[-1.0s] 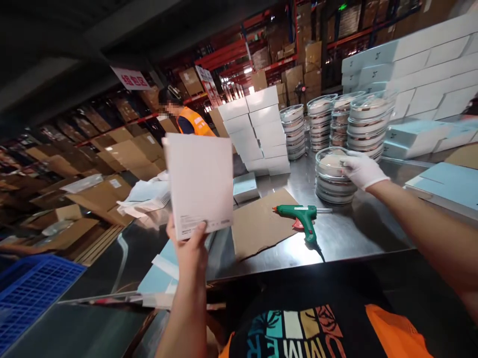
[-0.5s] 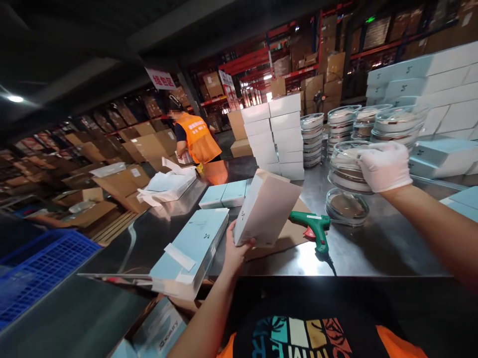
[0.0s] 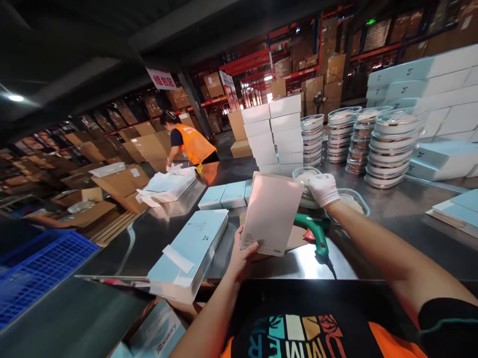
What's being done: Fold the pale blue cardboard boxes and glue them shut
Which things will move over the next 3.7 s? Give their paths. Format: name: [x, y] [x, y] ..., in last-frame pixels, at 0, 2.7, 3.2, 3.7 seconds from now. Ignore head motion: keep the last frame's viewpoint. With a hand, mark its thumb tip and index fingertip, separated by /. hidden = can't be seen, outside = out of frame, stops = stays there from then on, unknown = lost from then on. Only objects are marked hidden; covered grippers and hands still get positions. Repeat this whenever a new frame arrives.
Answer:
green hot glue gun: [314, 228] [308, 238] [317, 215] [310, 227]
pale blue cardboard box: [270, 214] [268, 238] stops
right hand: [306, 185]/[310, 186] [296, 245]/[300, 248] [304, 224]/[306, 231] [304, 212]/[306, 214]

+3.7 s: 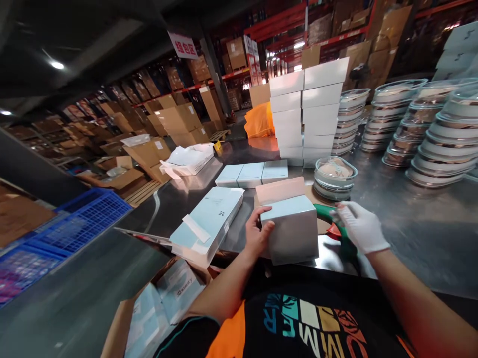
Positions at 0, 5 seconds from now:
green hot glue gun: [336, 221] [350, 216]
pale blue cardboard box: [290, 227] [229, 168]
pale blue cardboard box: [209, 217] [299, 220]
left hand: [273, 222]/[271, 210] [297, 211]/[282, 197]
right hand: [332, 203]/[332, 206] [319, 223]/[329, 226]

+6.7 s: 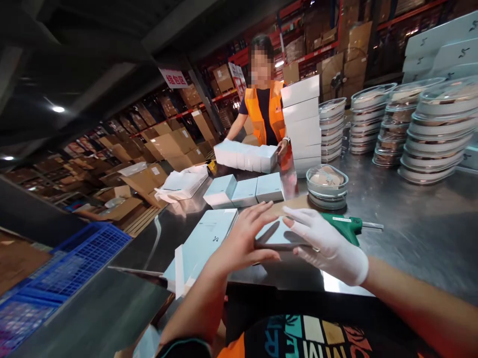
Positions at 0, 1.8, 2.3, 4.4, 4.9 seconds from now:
pale blue cardboard box: [288, 249] [295, 213] [300, 233] [290, 240] [284, 240]
oval glass dish set: [327, 181] [363, 189] [312, 212] hidden hidden
left hand: [284, 257]/[285, 223] [281, 239]/[268, 217] [284, 262]/[269, 235] [289, 242]/[276, 227] [272, 234]/[263, 222]
right hand: [294, 249]/[280, 223] [383, 173]/[384, 166] [306, 195]/[313, 195] unknown

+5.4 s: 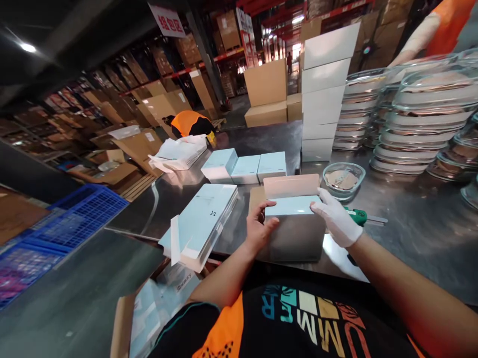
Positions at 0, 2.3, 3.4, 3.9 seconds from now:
pale blue cardboard box: [294, 224] [245, 161] stops
pale blue cardboard box: [202, 218] [202, 206] [303, 215] [300, 215]
left hand: [277, 219]/[272, 204] [194, 190]/[180, 190] [284, 230]/[267, 196] [286, 237]/[271, 202]
right hand: [305, 199]/[301, 190] [306, 223]/[302, 213] [327, 198]/[318, 184] [333, 194]/[318, 180]

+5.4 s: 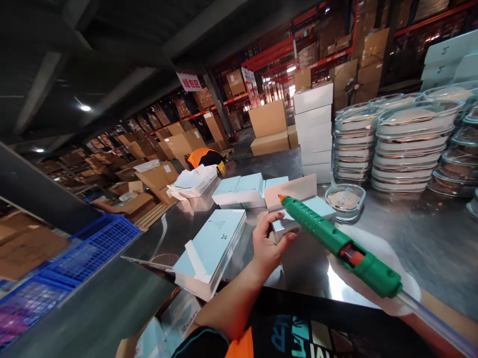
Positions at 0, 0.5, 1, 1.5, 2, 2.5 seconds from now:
green hot glue gun: hidden [366, 209] [362, 232] stops
pale blue cardboard box: [302, 239] [300, 238] [309, 243] [308, 252] [289, 249] [256, 186]
oval glass dish set: [345, 201] [345, 201] [345, 201] [345, 201] [345, 201] [362, 190]
left hand: [295, 233]/[283, 217] [290, 230]/[278, 216] [286, 222]/[282, 211] [282, 234]/[280, 227] [282, 235]/[285, 223] [241, 215]/[225, 193]

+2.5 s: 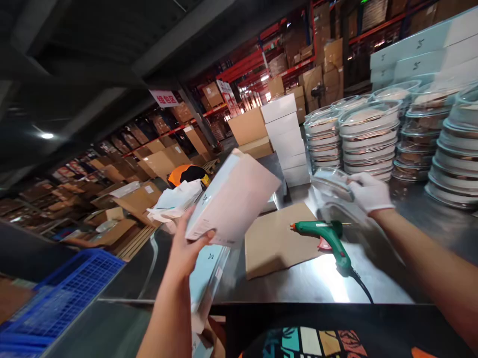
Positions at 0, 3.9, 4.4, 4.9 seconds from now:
green hot glue gun: [325, 235] [336, 211] [328, 221] [323, 229]
pale blue cardboard box: [233, 199] [262, 252] [276, 251] [269, 255]
left hand: [220, 232]/[202, 210] [241, 247]/[241, 236] [274, 257]/[263, 243] [251, 250]/[248, 238]
right hand: [341, 176]/[343, 176] [329, 240]/[327, 220] unknown

